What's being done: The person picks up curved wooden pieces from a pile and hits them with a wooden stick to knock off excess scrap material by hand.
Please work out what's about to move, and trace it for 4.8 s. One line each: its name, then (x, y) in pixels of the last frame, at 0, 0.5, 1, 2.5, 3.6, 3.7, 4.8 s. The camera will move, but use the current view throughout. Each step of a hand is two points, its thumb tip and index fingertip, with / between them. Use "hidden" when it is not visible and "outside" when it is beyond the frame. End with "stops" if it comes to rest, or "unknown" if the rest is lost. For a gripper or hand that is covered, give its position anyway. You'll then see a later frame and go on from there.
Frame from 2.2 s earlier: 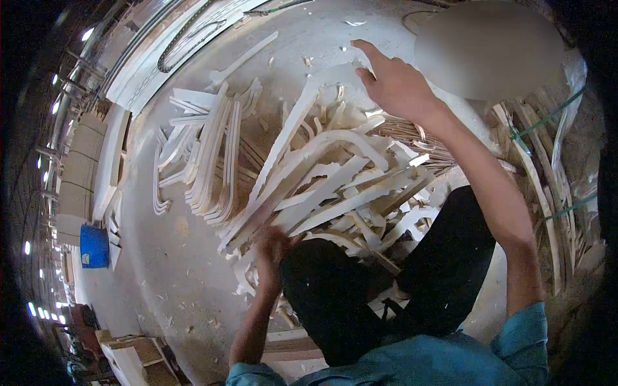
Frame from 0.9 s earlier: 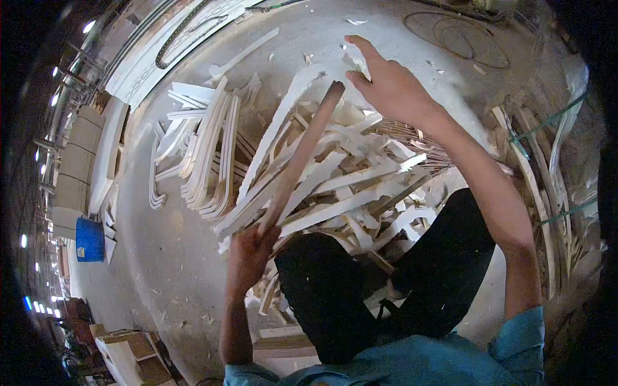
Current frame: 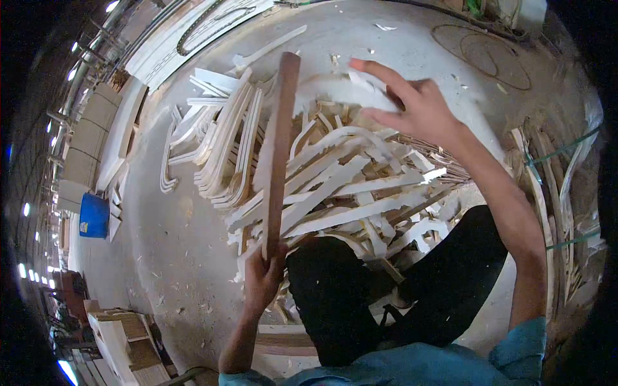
brown wooden stick: (280, 154) (216, 180) (180, 152) (267, 148) (211, 140) (242, 121) (287, 205)
jagged curved wooden piece: (301, 95) (291, 112) (310, 187) (331, 155) stops
wide L-shaped wooden piece: hidden hidden hidden hidden (241, 120) (259, 127) (345, 186)
left hand: (282, 251)/(283, 256) (253, 259)/(257, 263) (202, 214)/(201, 209) (249, 181)/(238, 164) (225, 147)/(226, 150) (228, 182)/(219, 164) (251, 248)/(251, 228)
right hand: (371, 109)/(361, 56) (382, 104)/(371, 61) (406, 145)/(395, 103) (399, 149)/(397, 132) (398, 132)/(384, 116) (397, 117)/(381, 98) (422, 134)/(403, 107)

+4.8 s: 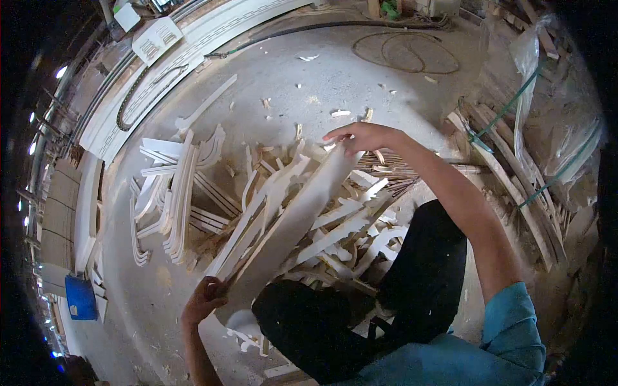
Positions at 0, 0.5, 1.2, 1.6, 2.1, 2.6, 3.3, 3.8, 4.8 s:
brown wooden stick: (246, 256) (244, 243) (278, 270) (275, 316) outside outside (215, 361) (198, 380) (211, 364)
wide L-shaped wooden piece: (290, 227) (297, 215) (272, 235) (262, 258) (262, 264) (257, 265) (253, 268) (251, 269) (247, 270)
left hand: (226, 301)/(221, 284) (233, 294)/(226, 284) (295, 337)/(281, 325) (301, 350)/(293, 346) outside outside/(262, 385) outside outside (243, 379)/(245, 376)
right hand: (349, 157)/(325, 139) (351, 155)/(327, 135) (322, 145)/(309, 121) (311, 174)/(303, 159) (311, 188)/(318, 179) (301, 191)/(302, 178) (297, 192)/(295, 179) (296, 194)/(290, 181) (290, 200)/(286, 190)

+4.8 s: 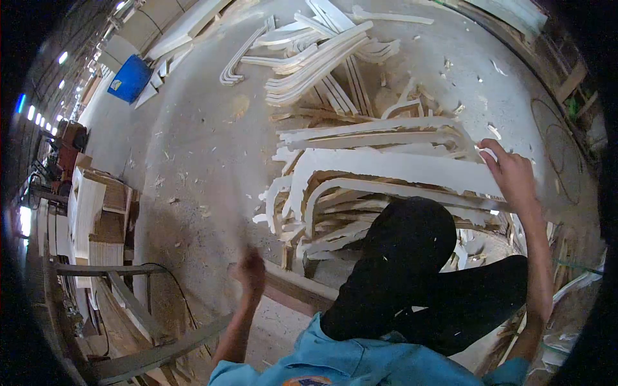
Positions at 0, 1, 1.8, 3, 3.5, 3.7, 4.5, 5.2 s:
brown wooden stick: (234, 214) (277, 224) (305, 232) (347, 234) (308, 237) (228, 314) (236, 218) (238, 198)
wide L-shaped wooden piece: (386, 166) (379, 167) (379, 174) (398, 172) (405, 179) (405, 180) (398, 177) (395, 170)
left hand: (253, 253)/(254, 251) (277, 275)/(283, 291) (310, 284)/(310, 297) (327, 295)/(329, 299) (298, 307)/(300, 311) (304, 305)/(303, 305) (262, 265)/(269, 275) (285, 255)/(292, 263)
right hand: (486, 157)/(487, 147) (484, 150)/(484, 136) (480, 149)/(478, 133) (483, 148)/(483, 132) (480, 143)/(488, 139) (481, 144)/(490, 140) (471, 200)/(469, 156) (490, 204)/(508, 187)

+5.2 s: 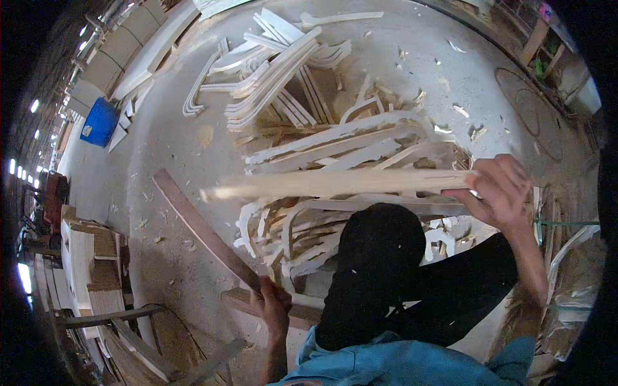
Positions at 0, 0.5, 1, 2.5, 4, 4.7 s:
brown wooden stick: (208, 234) (267, 126) (316, 151) (59, 328) (234, 113) (434, 118)
wide L-shaped wooden piece: (343, 183) (340, 87) (346, 120) (368, 48) (375, 201) (375, 201)
left hand: (261, 280)/(270, 286) (311, 229)/(313, 245) (302, 227)/(294, 231) (91, 251)/(125, 242) (286, 169)/(294, 172) (404, 116)/(407, 105)
right hand: (454, 196)/(469, 175) (448, 152)/(449, 141) (449, 160)/(442, 151) (496, 145)/(489, 126) (475, 184)/(469, 149) (467, 209)/(462, 177)

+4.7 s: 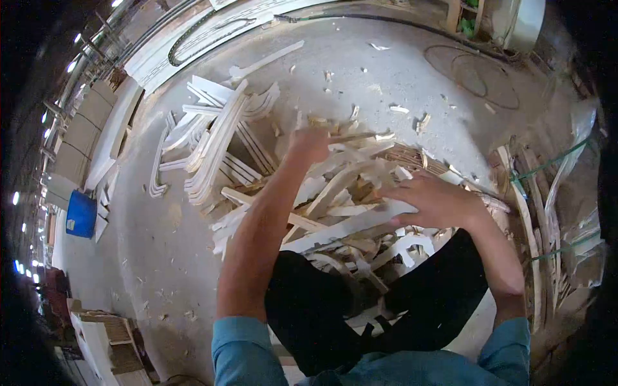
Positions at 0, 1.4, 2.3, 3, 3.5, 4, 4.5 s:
brown wooden stick: (355, 137) hidden hidden (213, 199) (209, 192) (205, 185) (210, 182)
bunch of trimmed curved wooden strips: (216, 145) (216, 145) (216, 145) (216, 145) (212, 138) (205, 139) (207, 139)
left hand: (324, 149)/(325, 136) (304, 167)/(298, 162) (196, 203)/(201, 207) (222, 200)/(222, 206) (223, 196)/(228, 200) (218, 191)/(225, 200) (229, 187)/(236, 194)
right hand: (396, 224)/(382, 193) (391, 228)/(375, 195) (395, 227)/(375, 195) (386, 222)/(369, 190) (384, 227)/(367, 194) (389, 228)/(371, 196) (384, 224)/(368, 193)

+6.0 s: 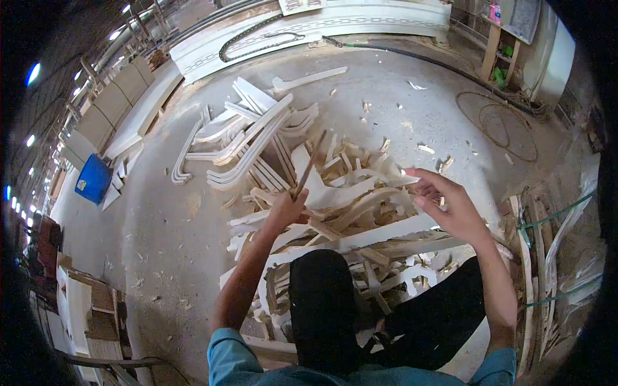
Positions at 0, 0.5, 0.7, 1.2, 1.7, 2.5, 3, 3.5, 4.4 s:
brown wooden stick: (310, 166) (303, 170) (296, 167) (310, 172) (318, 172) (307, 168) (282, 160) (278, 150) (268, 117)
wide L-shaped wooden piece: (325, 193) (325, 193) (325, 192) (329, 191) (322, 190) (320, 196) (317, 187) (321, 187) (289, 144)
left hand: (305, 190)/(301, 205) (313, 192)/(305, 199) (308, 191)/(307, 195) (305, 195)/(301, 199) (304, 191)/(309, 181) (305, 188)/(300, 192) (305, 188)/(297, 186) (307, 175)/(304, 180) (236, 170)/(233, 168)
right hand: (421, 203)/(413, 172) (418, 218)/(408, 186) (422, 220)/(413, 187) (424, 221)/(414, 189) (423, 224)/(411, 193) (417, 227)/(404, 194) (412, 234)/(399, 203) (412, 238)/(395, 214) (446, 147)/(444, 129)

